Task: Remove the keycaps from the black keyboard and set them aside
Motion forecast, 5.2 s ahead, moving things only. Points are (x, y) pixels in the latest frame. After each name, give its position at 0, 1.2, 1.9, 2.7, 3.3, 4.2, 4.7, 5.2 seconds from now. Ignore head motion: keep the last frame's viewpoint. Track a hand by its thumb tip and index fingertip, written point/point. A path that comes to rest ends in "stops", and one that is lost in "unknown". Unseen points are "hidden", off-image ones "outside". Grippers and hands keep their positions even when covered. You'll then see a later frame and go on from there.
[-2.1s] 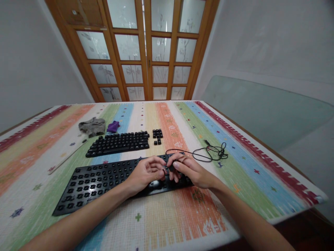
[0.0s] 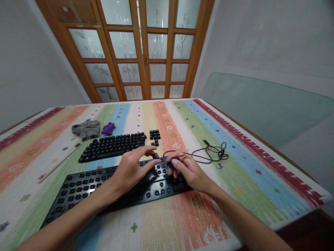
wire keycap puller: (171, 165) (171, 169) (171, 169) (185, 149) (178, 153) (179, 149) (174, 157) (171, 150)
black keycap: (156, 156) (163, 145) (161, 143) stops
left hand: (158, 162)/(158, 150) (163, 147)/(167, 146) (162, 145)/(163, 146) (161, 149)/(165, 146) (165, 164)/(168, 162) stops
right hand: (172, 160)/(167, 163) (170, 167)/(164, 170) (170, 168)/(164, 172) (184, 145)/(181, 150) (176, 152)/(175, 156) (174, 151)/(175, 154) (169, 162)/(168, 159) (165, 153)/(169, 159)

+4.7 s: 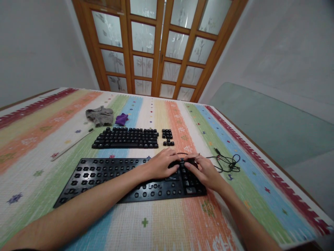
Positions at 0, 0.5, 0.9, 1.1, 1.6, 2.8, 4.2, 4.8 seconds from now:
wire keycap puller: (191, 160) (189, 153) (193, 151) (196, 151) (204, 150) (205, 151) (206, 151) (204, 154)
black keycap: hidden hidden hidden hidden (180, 154) (183, 130) (179, 130) hidden
left hand: (179, 167)/(185, 163) (179, 167)/(182, 164) (179, 168)/(184, 163) (181, 169)/(183, 164) (180, 156)/(182, 156) (182, 132)/(183, 132) (177, 132)/(180, 130) (185, 133)/(182, 133)
right hand: (186, 164)/(184, 161) (183, 155)/(184, 161) (189, 150)/(188, 159) (192, 150)/(190, 157) (202, 149)/(197, 153) (200, 152)/(197, 155) (199, 152)/(195, 155) (197, 156)/(195, 158)

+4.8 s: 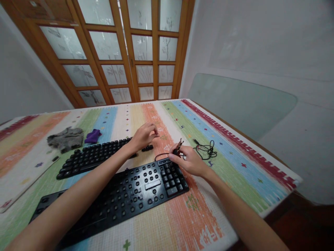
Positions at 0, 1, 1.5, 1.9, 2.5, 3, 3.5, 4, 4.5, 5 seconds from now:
wire keycap puller: (176, 151) (173, 154) (170, 159) (171, 152) (167, 149) (168, 145) (172, 150) (177, 147) stops
black keycap: hidden hidden hidden hidden hidden hidden (164, 163) (166, 158) (160, 147) (161, 130)
left hand: (158, 134)/(156, 136) (160, 166)/(164, 169) (160, 166)/(164, 169) (160, 166)/(163, 170) (159, 166)/(162, 171) (159, 166)/(160, 170) (169, 170)/(172, 152) (169, 163)/(169, 153) (159, 149)/(162, 147) (161, 133)/(163, 133)
right hand: (169, 156)/(169, 158) (167, 161)/(168, 161) (164, 165)/(164, 164) (166, 156)/(167, 158) (161, 152)/(165, 157) (163, 146)/(167, 153) (172, 145)/(169, 149) (179, 141)/(174, 145) stops

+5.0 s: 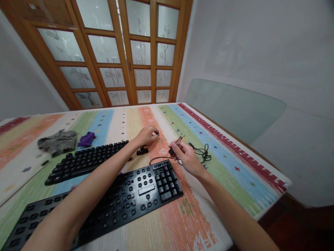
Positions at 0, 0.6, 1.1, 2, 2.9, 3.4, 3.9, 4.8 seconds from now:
wire keycap puller: (173, 149) (172, 150) (172, 152) (173, 155) (167, 156) (166, 150) (169, 153) (170, 152)
black keycap: hidden hidden hidden hidden hidden hidden (163, 166) (155, 148)
left hand: (157, 136)/(158, 137) (155, 136)/(155, 138) (155, 137)/(156, 135) (156, 164)/(161, 165) (156, 164)/(161, 166) (156, 165)/(160, 167) (163, 173)/(166, 158) (157, 152)/(158, 148)
right hand: (172, 144)/(170, 149) (171, 145)/(169, 151) (169, 149)/(169, 153) (168, 159)/(170, 160) (162, 161)/(164, 163) (162, 151)/(165, 158) (168, 148)/(166, 153) (167, 150)/(166, 154)

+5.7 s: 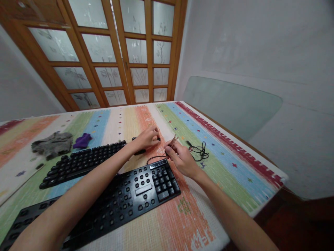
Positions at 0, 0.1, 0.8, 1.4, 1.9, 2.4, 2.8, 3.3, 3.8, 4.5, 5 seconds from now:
wire keycap puller: (169, 147) (169, 147) (169, 146) (170, 146) (171, 145) (171, 147) (174, 150) (170, 156) (167, 148) (170, 151) (169, 151)
left hand: (159, 141)/(159, 141) (158, 139)/(158, 138) (156, 135)/(155, 135) (155, 137)/(154, 134) (148, 137)/(153, 132) (149, 137)/(153, 130) (155, 155)/(159, 153) (158, 165)/(161, 165) (158, 165)/(162, 166) (166, 173)/(168, 154) (162, 165)/(161, 160)
right hand: (166, 147)/(165, 151) (166, 148)/(165, 151) (165, 148)/(165, 152) (165, 147)/(165, 152) (167, 145)/(168, 150) (166, 151)/(167, 155) (169, 152)/(171, 155) (165, 163)/(167, 164) (162, 153)/(165, 157) (169, 146)/(167, 151) (169, 149)/(166, 153)

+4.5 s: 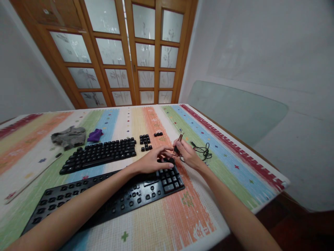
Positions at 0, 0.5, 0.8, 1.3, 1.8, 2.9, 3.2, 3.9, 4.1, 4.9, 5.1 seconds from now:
wire keycap puller: (177, 148) (176, 148) (179, 143) (185, 138) (183, 139) (182, 141) (178, 146) (169, 156) (167, 158) (162, 155) (161, 154)
black keycap: (172, 160) (169, 157) (166, 146) (169, 128) (165, 132) stops
left hand: (173, 167)/(175, 151) (169, 160)/(168, 156) (167, 149)/(166, 144) (168, 130)/(170, 127) (164, 134)/(166, 132) (163, 135)/(165, 131) (161, 134)/(163, 131) (155, 173)/(161, 170) stops
right hand: (177, 143)/(173, 148) (176, 145)/(172, 149) (181, 140)/(177, 143) (188, 134)/(184, 137) (185, 136)/(182, 139) (184, 137)/(181, 140) (177, 143)/(175, 147) (164, 161)/(166, 164) (162, 162)/(163, 164) (159, 158)/(157, 161) (157, 157)/(156, 161)

